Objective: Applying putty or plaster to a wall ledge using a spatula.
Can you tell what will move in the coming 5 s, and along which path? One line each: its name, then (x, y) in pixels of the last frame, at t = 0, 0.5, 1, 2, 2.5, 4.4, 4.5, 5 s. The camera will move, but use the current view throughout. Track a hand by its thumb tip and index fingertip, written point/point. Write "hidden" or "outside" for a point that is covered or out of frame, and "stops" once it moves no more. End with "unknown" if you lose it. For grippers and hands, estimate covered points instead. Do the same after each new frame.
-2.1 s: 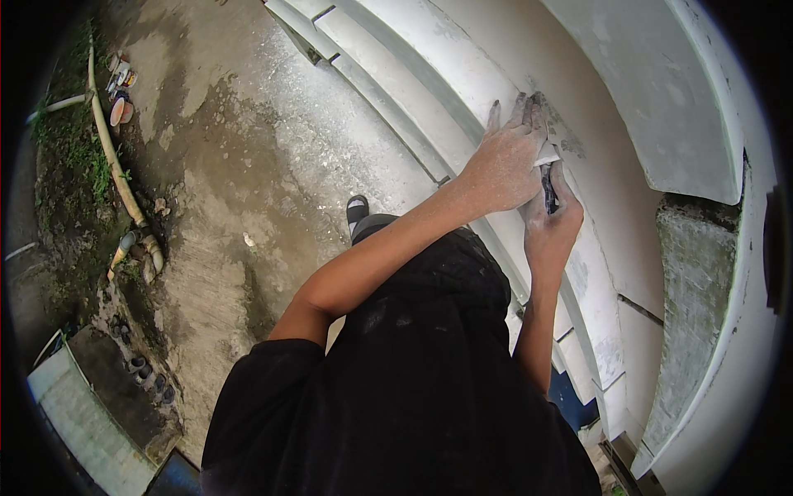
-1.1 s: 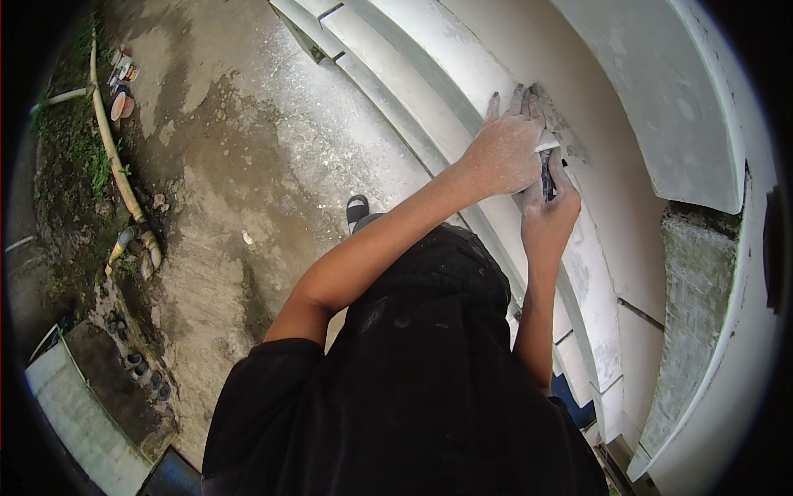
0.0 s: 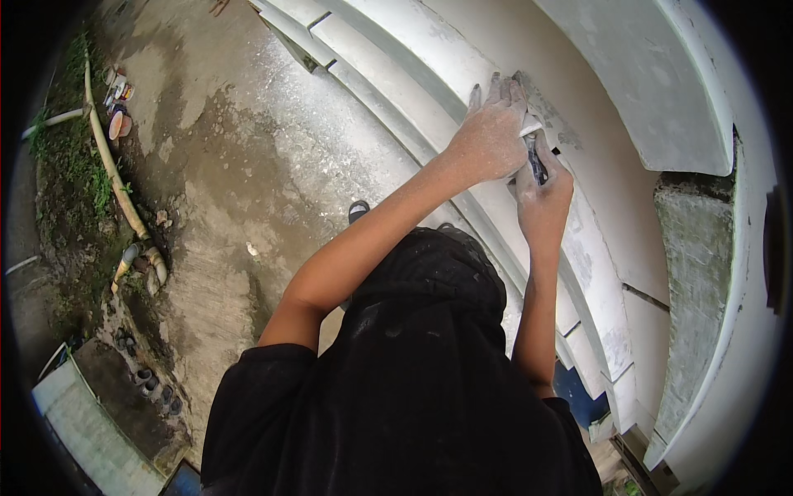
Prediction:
putty knife with black handle: (530, 136) (531, 139) (523, 130) (524, 120) (528, 109) (520, 123) stops
folded white sandpaper: (527, 125) (527, 127) (520, 117) (521, 107) (523, 99) (515, 109) stops
left hand: (514, 141)/(512, 88) (514, 142)/(513, 88) (511, 131)/(510, 81) (509, 123)/(498, 79) (510, 114)/(505, 92) (502, 118)/(504, 103) (499, 122)/(505, 104) (498, 119)/(498, 85)
right hand: (526, 166)/(540, 137) (528, 162)/(541, 127) (520, 159)/(531, 126) (520, 154)/(532, 124) (526, 139)/(538, 108) (512, 149)/(526, 115) (511, 145)/(523, 109) (510, 142)/(523, 112)

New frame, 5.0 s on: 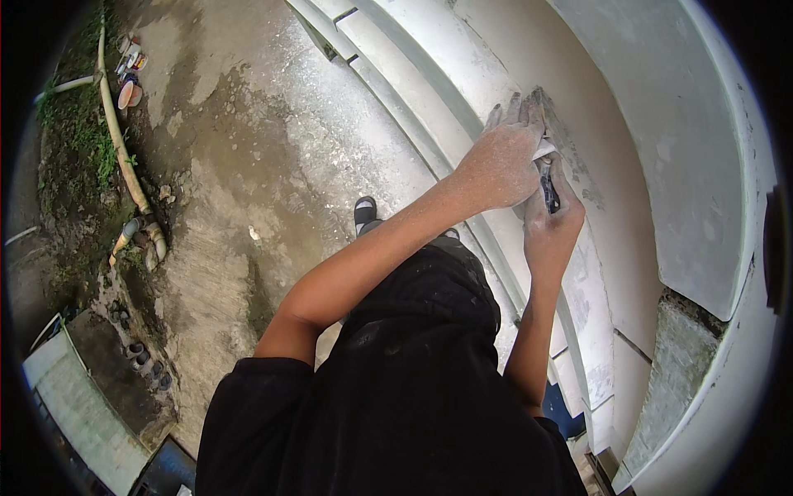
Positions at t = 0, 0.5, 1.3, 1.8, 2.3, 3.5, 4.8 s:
putty knife with black handle: (544, 162) (541, 159) (539, 166) (538, 147) (540, 152) (549, 157) (537, 125)
folded white sandpaper: (541, 149) (540, 148) (536, 152) (528, 135) (530, 140) (547, 146) (534, 113)
left hand: (527, 160)/(532, 122) (524, 164)/(532, 112) (519, 154)/(531, 108) (513, 146)/(521, 91) (522, 158)/(522, 93) (539, 166)/(543, 143) (525, 145)/(528, 114)
right hand: (535, 186)/(552, 155) (535, 185)/(550, 156) (528, 186)/(545, 156) (528, 183)/(545, 153) (533, 175)/(543, 144) (545, 187)/(558, 156) (538, 162)/(548, 135)

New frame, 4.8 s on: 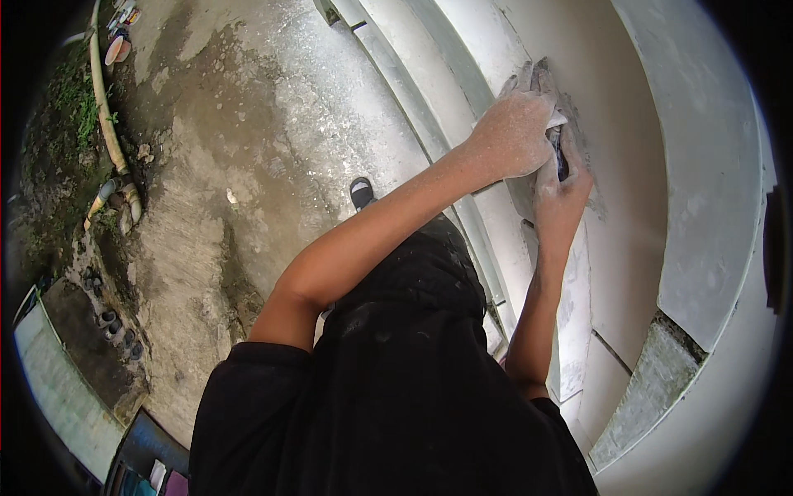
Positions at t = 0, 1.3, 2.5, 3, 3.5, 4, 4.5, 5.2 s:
putty knife with black handle: (555, 131) (553, 135) (558, 142) (557, 140) (551, 121) (557, 188) (577, 226) (573, 213)
folded white sandpaper: (554, 119) (556, 120) (555, 127) (553, 127) (544, 105) (510, 186) (506, 196) (489, 191)
left hand: (540, 148)/(547, 118) (541, 133)/(548, 111) (540, 126)/(541, 84) (541, 126)/(539, 92) (531, 117)/(537, 86) (515, 187)/(560, 154) (519, 205)/(567, 173) (506, 200)/(550, 160)
right hand: (551, 167)/(564, 142) (546, 169)/(557, 137) (545, 159)/(555, 132) (548, 143)/(558, 119) (552, 143)/(566, 118) (562, 212)/(564, 179) (578, 256)/(584, 227) (566, 238)/(575, 214)

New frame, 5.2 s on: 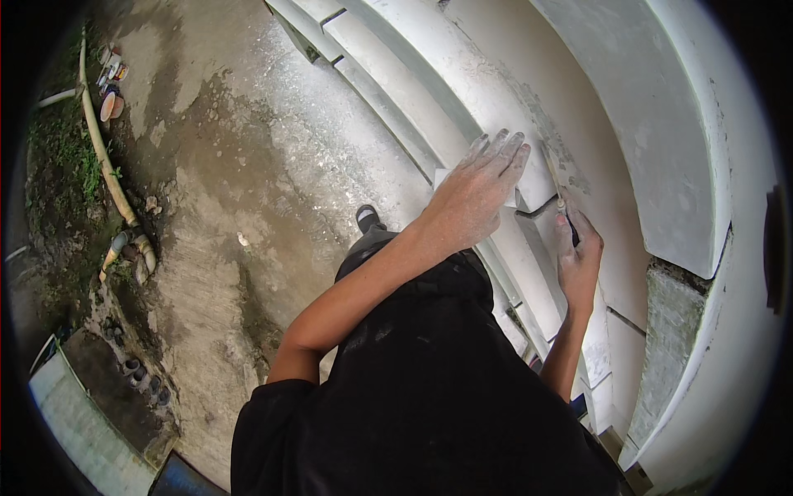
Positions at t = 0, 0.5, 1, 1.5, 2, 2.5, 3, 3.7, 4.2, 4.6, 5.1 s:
putty knife with black handle: (559, 193) (556, 181) (550, 172) (550, 163) (548, 173) (556, 211) (505, 100) (513, 135) (520, 171) (533, 164) (512, 134)
folded white sandpaper: (475, 188) (513, 185) (507, 183) (505, 182) (507, 179) (490, 204) (458, 182) (456, 180) (454, 182) (467, 166) (451, 145)
left hand: (492, 194)/(523, 148) (530, 193)/(544, 148) (522, 184)/(536, 135) (524, 190)/(539, 140) (526, 188)/(536, 138) (501, 213)/(530, 166) (470, 184)/(497, 128) (465, 182)/(495, 125) (470, 184)/(506, 141) (480, 174)/(519, 130) (468, 148)/(496, 107)
right hand: (556, 218)/(561, 194) (555, 196)/(557, 178) (548, 185)/(548, 169) (550, 185)/(554, 165) (545, 193)/(549, 170) (559, 227)/(566, 208) (518, 129)/(523, 124) (531, 172)/(525, 149) (534, 206)/(532, 192) (541, 195)/(542, 164) (521, 156)/(520, 131)

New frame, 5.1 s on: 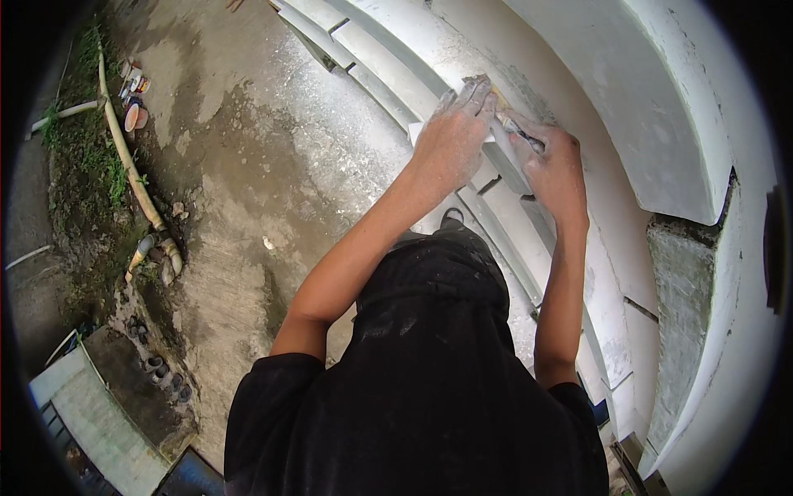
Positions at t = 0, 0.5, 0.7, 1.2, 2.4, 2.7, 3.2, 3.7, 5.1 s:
putty knife with black handle: (507, 118) (543, 133) (540, 138) (499, 94) (469, 57) (435, 19) (465, 78) (477, 100) (518, 115)
folded white sandpaper: (450, 134) (477, 147) (474, 147) (440, 112) (424, 69) (383, 47) (403, 97) (414, 129) (503, 115)
left hand: (468, 137)/(490, 94) (493, 153)/(521, 113) (491, 153)/(520, 114) (454, 114)/(478, 70) (435, 71)/(450, 31) (402, 52)/(422, 10) (420, 101)/(449, 60) (431, 133)/(462, 88) (493, 130)/(505, 73)
right hand: (518, 139)/(516, 115) (553, 157)/(557, 135) (551, 161)/(556, 145) (507, 116)/(511, 99) (479, 66)/(482, 56) (450, 41)/(458, 30) (480, 97)/(481, 78) (494, 118)/(493, 99) (515, 149)/(529, 115)

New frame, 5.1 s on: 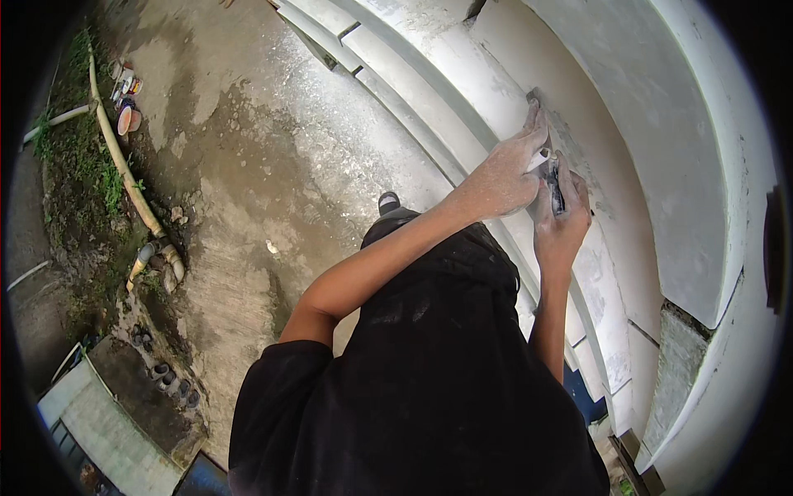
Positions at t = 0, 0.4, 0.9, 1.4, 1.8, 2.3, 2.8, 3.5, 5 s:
putty knife with black handle: (550, 155) (548, 155) (544, 148) (546, 152) (545, 156) (543, 162) (544, 162) (535, 146) (537, 136)
folded white sandpaper: (538, 157) (539, 147) (540, 138) (541, 140) (538, 141) (538, 147) (540, 146) (530, 130) (529, 118)
left hand: (527, 173)/(542, 112) (529, 163)/(537, 113) (537, 153)/(540, 130) (534, 153)/(539, 136) (526, 158)/(541, 125) (535, 155)/(543, 128) (536, 152)/(541, 120) (528, 146)/(533, 114) (521, 142)/(527, 116)
right hand: (545, 190)/(561, 157) (545, 191)/(559, 158) (536, 183)/(549, 148) (539, 184)/(554, 149) (539, 188)/(553, 155) (531, 191)/(547, 156) (532, 181)/(545, 146) (533, 179)/(545, 144) (533, 172)/(546, 140)

